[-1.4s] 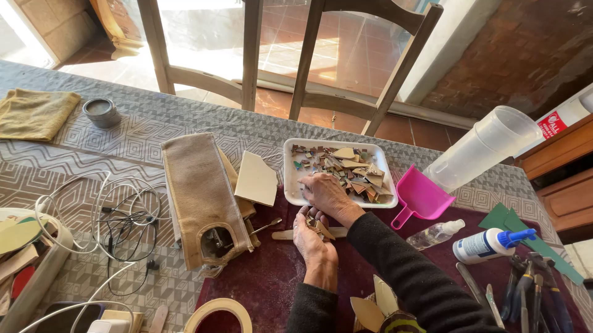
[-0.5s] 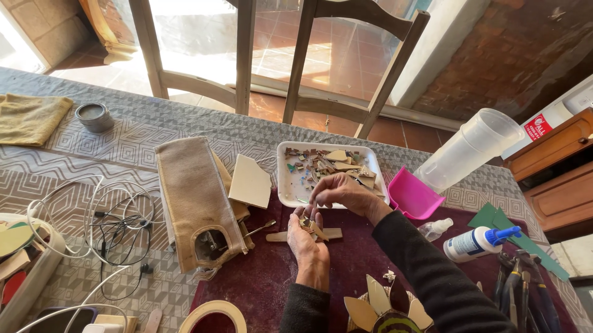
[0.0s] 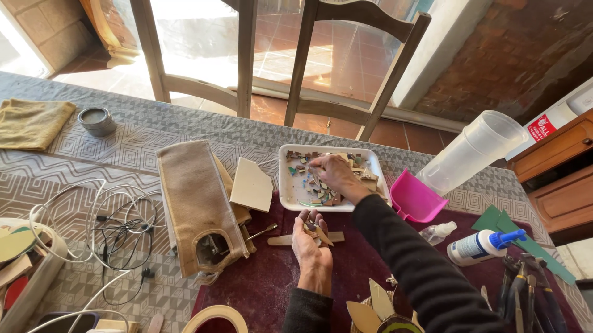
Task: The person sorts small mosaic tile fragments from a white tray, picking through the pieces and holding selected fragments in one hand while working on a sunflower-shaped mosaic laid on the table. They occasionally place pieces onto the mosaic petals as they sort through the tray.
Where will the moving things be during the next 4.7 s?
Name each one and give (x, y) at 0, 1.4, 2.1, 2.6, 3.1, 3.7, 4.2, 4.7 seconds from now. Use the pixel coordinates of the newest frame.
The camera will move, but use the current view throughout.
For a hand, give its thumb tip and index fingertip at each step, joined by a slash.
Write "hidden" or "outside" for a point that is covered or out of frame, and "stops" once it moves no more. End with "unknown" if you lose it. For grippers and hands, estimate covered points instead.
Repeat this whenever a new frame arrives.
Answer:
right hand: (310, 170)/(307, 166) (303, 157)/(298, 153) (297, 160)/(294, 157) (301, 160)/(299, 161) (301, 149)/(304, 159) (289, 165)/(292, 167) (301, 157)/(297, 158) (287, 173)/(287, 169)

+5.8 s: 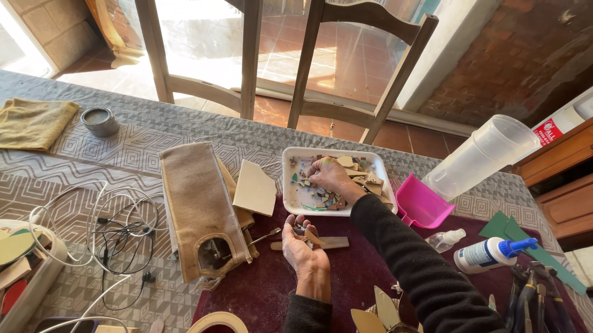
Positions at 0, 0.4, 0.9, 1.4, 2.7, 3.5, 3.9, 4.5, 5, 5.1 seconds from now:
right hand: (310, 181)/(308, 177) (316, 155)/(316, 159) (307, 162)/(306, 161) (300, 177)/(304, 178) (321, 155)/(304, 151) (354, 176)/(362, 176) (325, 191)/(333, 192) (299, 198)/(309, 195) (311, 186)/(310, 190) (313, 183)/(313, 184)

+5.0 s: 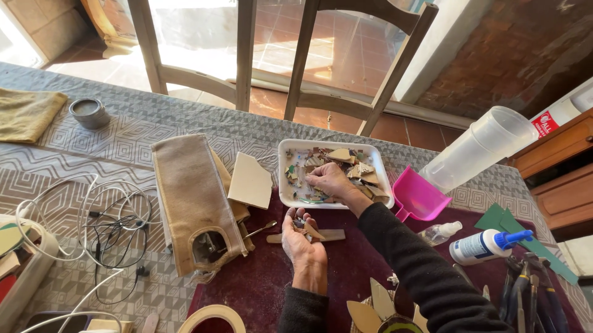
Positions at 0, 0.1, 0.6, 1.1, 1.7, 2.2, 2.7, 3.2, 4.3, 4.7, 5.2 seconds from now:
handful of beige and mixed tile fragments: (307, 228) (307, 228) (307, 228) (307, 227) (294, 219) (284, 177) (267, 101) hidden hidden hidden hidden
left hand: (286, 215)/(292, 209) (287, 215)/(293, 208) (287, 214)/(292, 208) (285, 214)/(293, 205) (283, 214)/(295, 206) (303, 199)/(317, 199) (279, 110)/(256, 97) outside (67, 231)/(55, 202) (78, 243)/(40, 205) (52, 240)/(32, 220)
right hand: (306, 179)/(306, 182) (309, 175)/(309, 177) (301, 182)/(299, 161) (300, 189)/(307, 177) (299, 220)/(308, 214) (302, 225)/(296, 211) (347, 224)/(347, 220) (358, 233)/(356, 230) (370, 253)/(365, 242) (361, 260)/(357, 246) (364, 257)/(360, 244)

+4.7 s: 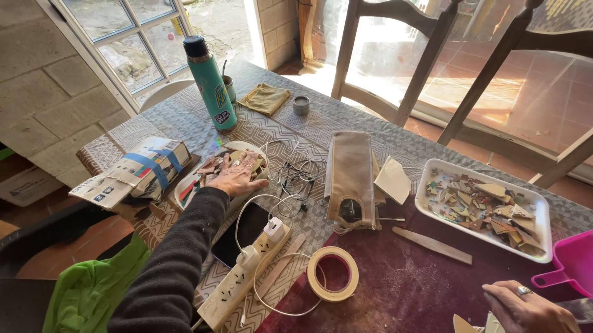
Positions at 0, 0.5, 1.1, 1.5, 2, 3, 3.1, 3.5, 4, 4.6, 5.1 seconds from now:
white tray of tile fragments: (485, 211) (485, 211) (485, 211) (485, 211) (485, 211) (481, 194) (479, 197) (477, 207) (462, 235) (456, 238) (456, 238)
left hand: (267, 181)/(256, 152) (257, 174)/(251, 160) (294, 96)/(291, 87) (481, 196)/(486, 201) (487, 220)/(496, 217) (442, 224)/(441, 215) (443, 224)/(440, 218) (438, 227)/(437, 226) (415, 258)/(419, 253) (465, 233)/(486, 223) (431, 231)/(440, 217)
right hand: (489, 303)/(488, 287) (494, 306)/(493, 291) (523, 247)/(528, 237) (531, 223)/(539, 213) (507, 220)/(508, 196) (458, 190)/(454, 175) (437, 193)/(439, 176) (503, 258)/(495, 246) (488, 277)/(483, 270) (484, 237)/(474, 230) (489, 232)/(493, 230)

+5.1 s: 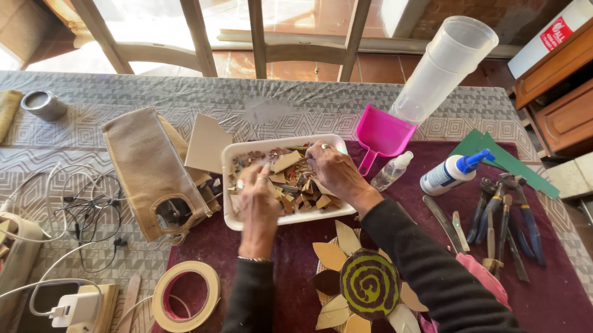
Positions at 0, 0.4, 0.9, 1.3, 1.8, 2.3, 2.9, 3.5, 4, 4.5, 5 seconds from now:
handful of dark brown tile fragments: hidden (283, 189) (266, 186) (261, 188) (255, 189) (256, 192) (274, 194) (252, 196) (257, 195) (282, 190) (253, 198)
left hand: (268, 185)/(270, 168) (264, 177)/(277, 167) (258, 181)/(258, 174) (269, 182)/(266, 181) (238, 182)/(241, 171) (233, 184)/(247, 172) (254, 180)/(273, 173) (232, 187)/(242, 178) (240, 185)/(251, 176) (262, 181)/(278, 172) (230, 193)/(247, 180)
right hand: (311, 160)/(312, 156) (305, 173)/(299, 166) (308, 186)/(302, 178) (303, 169)/(301, 165) (300, 206)/(296, 193) (314, 195)/(307, 182) (296, 183)/(290, 176) (324, 204)/(320, 203) (319, 196)/(316, 192) (308, 172)/(298, 169) (308, 162)/(302, 151)

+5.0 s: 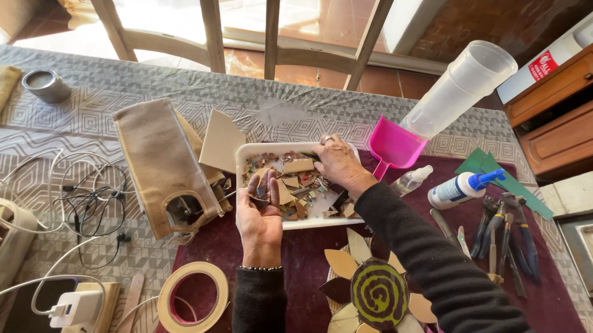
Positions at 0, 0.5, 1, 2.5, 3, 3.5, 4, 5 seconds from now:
handful of dark brown tile fragments: (260, 197) (259, 197) (282, 191) (278, 196) (284, 198) (282, 195) (292, 195) (280, 195)
left hand: (237, 190)/(255, 178) (238, 188)/(252, 177) (256, 181)/(276, 169) (257, 184)/(277, 173) (265, 182)/(287, 175) (263, 182)/(282, 174) (270, 183)/(290, 173) (265, 183)/(272, 173)
right hand: (317, 164)/(312, 152) (315, 169)/(313, 159) (305, 164)/(299, 159) (335, 191)/(330, 180) (325, 179)/(321, 178) (320, 188)/(317, 183) (349, 193)/(348, 186) (301, 157)/(300, 140)

